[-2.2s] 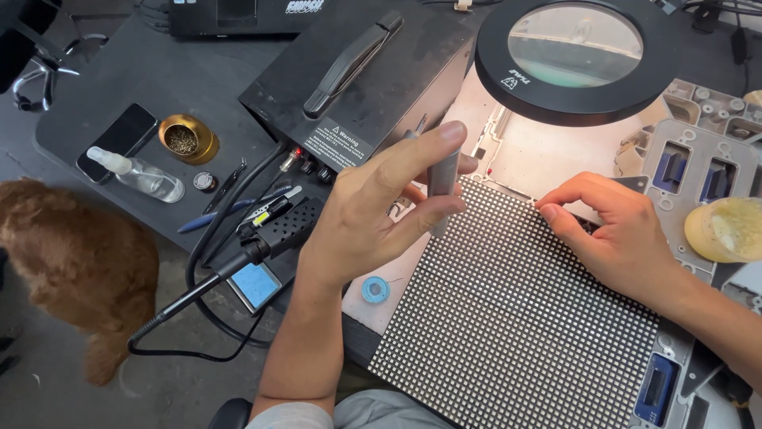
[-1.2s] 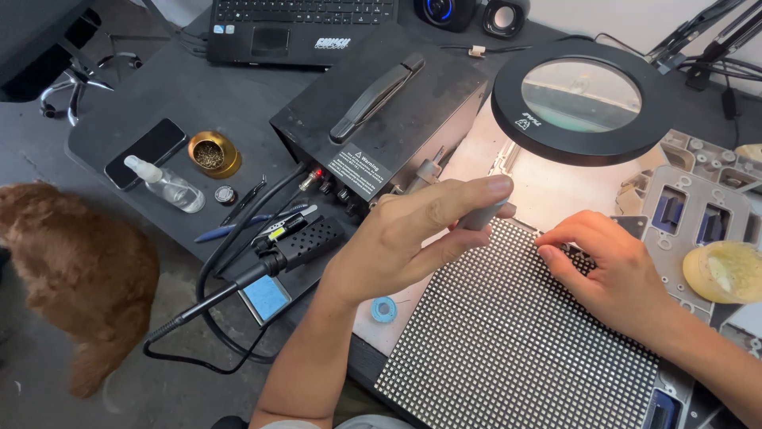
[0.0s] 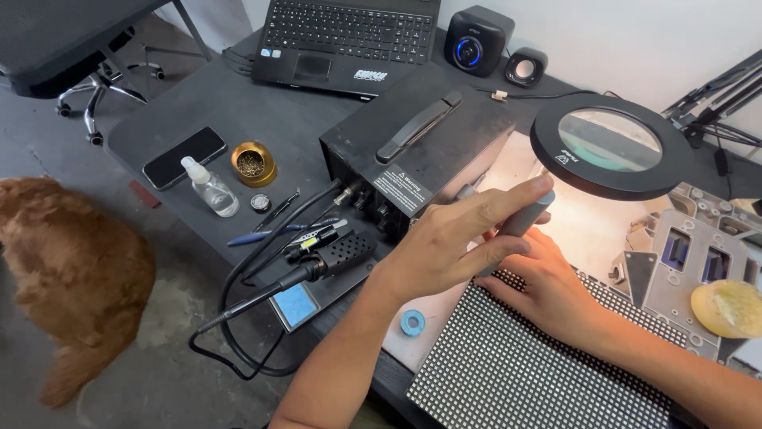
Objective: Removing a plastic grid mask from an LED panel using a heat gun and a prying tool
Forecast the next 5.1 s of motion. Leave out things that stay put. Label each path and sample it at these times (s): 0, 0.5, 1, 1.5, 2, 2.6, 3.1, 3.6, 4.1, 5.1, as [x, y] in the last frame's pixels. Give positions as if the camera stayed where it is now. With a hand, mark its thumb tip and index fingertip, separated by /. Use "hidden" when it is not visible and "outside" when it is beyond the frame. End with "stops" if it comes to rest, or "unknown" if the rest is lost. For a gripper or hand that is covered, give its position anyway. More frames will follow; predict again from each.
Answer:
gray pen-shaped electric screwdriver: [518, 223] [507, 216] [356, 170] [347, 165] [366, 168] [510, 220] [500, 202] [505, 207] [542, 224] [688, 234]
left hand: [525, 246]/[541, 183] [517, 241]/[518, 173] [338, 172]/[251, 160] [330, 164]/[252, 153] [349, 168]/[270, 149] [519, 235]/[491, 158] [510, 212]/[457, 150] [513, 216]/[463, 161] [539, 239]/[513, 177] [696, 253]/[731, 201]
right hand: [479, 283]/[479, 269] [476, 281]/[479, 268] [469, 224]/[479, 225] [433, 180]/[429, 170] [479, 235]/[470, 188] [555, 312]/[553, 274] [597, 280]/[580, 260] [619, 275]/[599, 252] [623, 273]/[603, 256] [631, 284]/[618, 267]

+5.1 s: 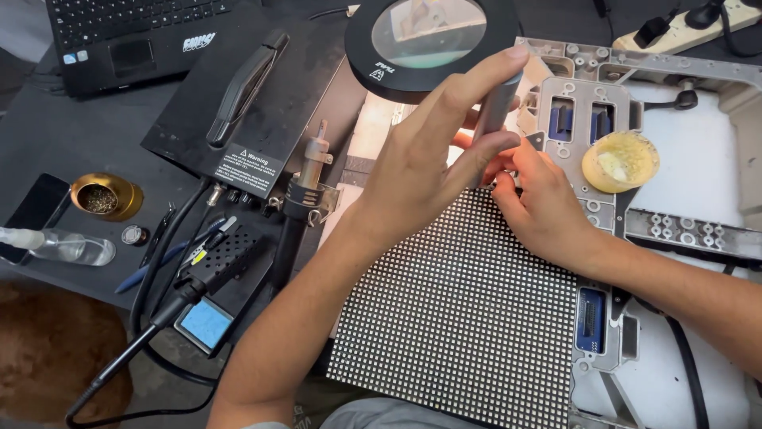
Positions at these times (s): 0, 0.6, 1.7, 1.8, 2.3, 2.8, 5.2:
gray pen-shaped electric screwdriver: [493, 118] [493, 117] [522, 109] [513, 108] hidden hidden hidden
left hand: [512, 135]/[514, 63] [513, 134]/[514, 61] [494, 142]/[565, 75] [483, 144]/[552, 75] [489, 129]/[573, 76] [500, 128]/[573, 71] unknown
right hand: [505, 177]/[490, 165] [504, 177]/[488, 163] [468, 191]/[477, 190] [469, 194]/[479, 191] [473, 195]/[484, 196] [473, 195]/[484, 194] [255, 140]/[246, 124]

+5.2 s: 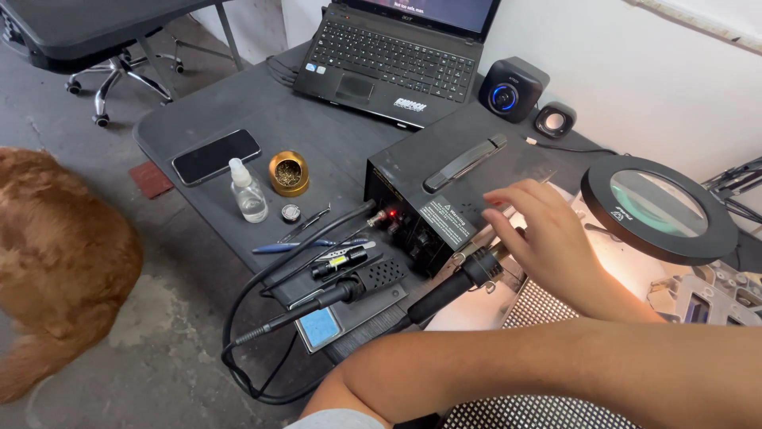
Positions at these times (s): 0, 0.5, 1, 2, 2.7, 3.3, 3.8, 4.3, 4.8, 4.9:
right hand: [488, 215]/[486, 200] [612, 341]/[646, 354] [630, 328]/[627, 321] [630, 340]/[622, 318] [615, 337]/[616, 338] [614, 334]/[611, 336] [617, 333]/[609, 328] [618, 332]/[613, 336] stops

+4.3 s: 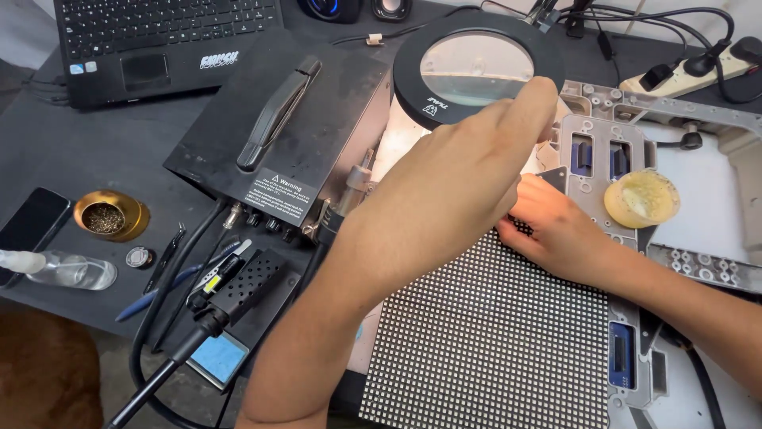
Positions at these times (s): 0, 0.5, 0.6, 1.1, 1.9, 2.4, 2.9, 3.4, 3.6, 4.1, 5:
left hand: [473, 178]/[526, 143] [473, 181]/[521, 150] [475, 183]/[528, 145] [490, 185]/[533, 141] [472, 192]/[526, 158] [478, 191]/[533, 158] [474, 194]/[532, 164] [476, 199]/[521, 154] [493, 184]/[505, 159] [554, 152]/[542, 102] [575, 261]/[567, 300]
right hand: [498, 219]/[496, 225] [496, 221]/[493, 222] [498, 220]/[494, 223] [499, 225]/[489, 221] [494, 225]/[487, 216] [496, 225]/[483, 214] [490, 222]/[484, 212] [489, 219]/[496, 222] [486, 216]/[486, 212] [496, 219]/[548, 215] [291, 168]/[297, 170]

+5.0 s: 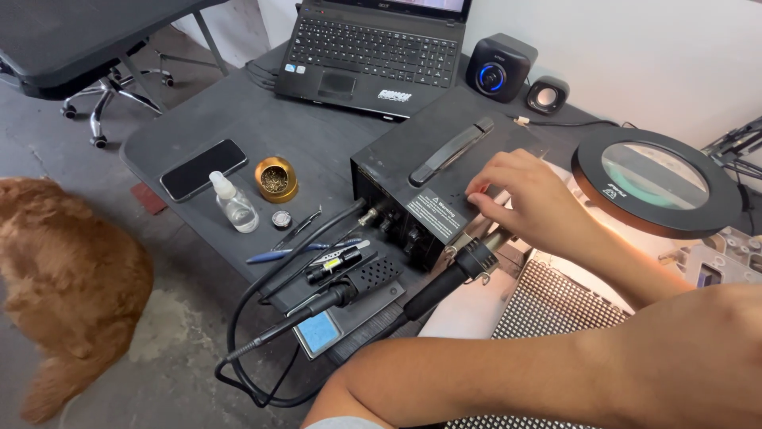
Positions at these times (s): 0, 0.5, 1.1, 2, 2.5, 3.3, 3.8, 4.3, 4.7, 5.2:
left hand: [754, 367]/[748, 396] outside/[749, 377] outside [690, 251]/[701, 241] [647, 244]/[689, 235] [626, 243]/[685, 220] [627, 243]/[682, 226] [630, 235]/[680, 229] [611, 239]/[670, 224] [607, 240]/[669, 223]
right hand: [471, 198]/[472, 201] [480, 205]/[473, 191] [623, 317]/[620, 301] [593, 314]/[590, 293] [591, 317]/[589, 293] [592, 318]/[587, 296] [590, 317]/[585, 302] [583, 313]/[577, 298] [570, 295]/[581, 300] [571, 291]/[586, 302]

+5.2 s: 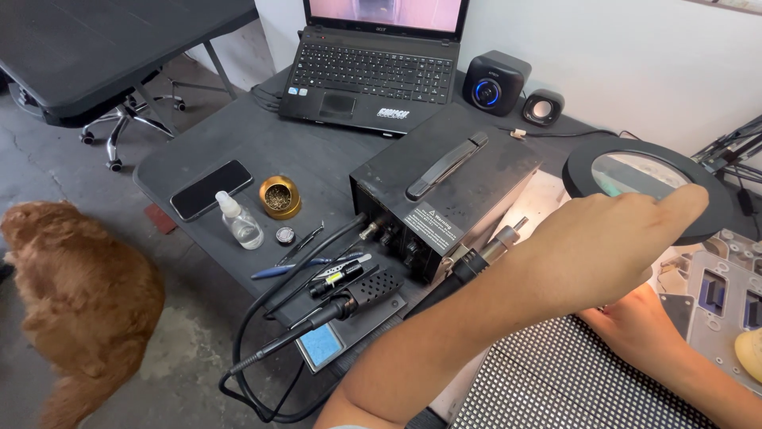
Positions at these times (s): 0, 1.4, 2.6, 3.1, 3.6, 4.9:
left hand: [596, 249]/[653, 231] [677, 379]/[671, 375] [673, 407]/[711, 387] [665, 414]/[735, 383] [647, 294]/[682, 252] [608, 250]/[652, 233]
right hand: [572, 301]/[587, 311] [490, 237]/[491, 236] [570, 270]/[561, 245] [585, 218]/[593, 207] [654, 236]/[642, 217] [604, 291]/[594, 303]

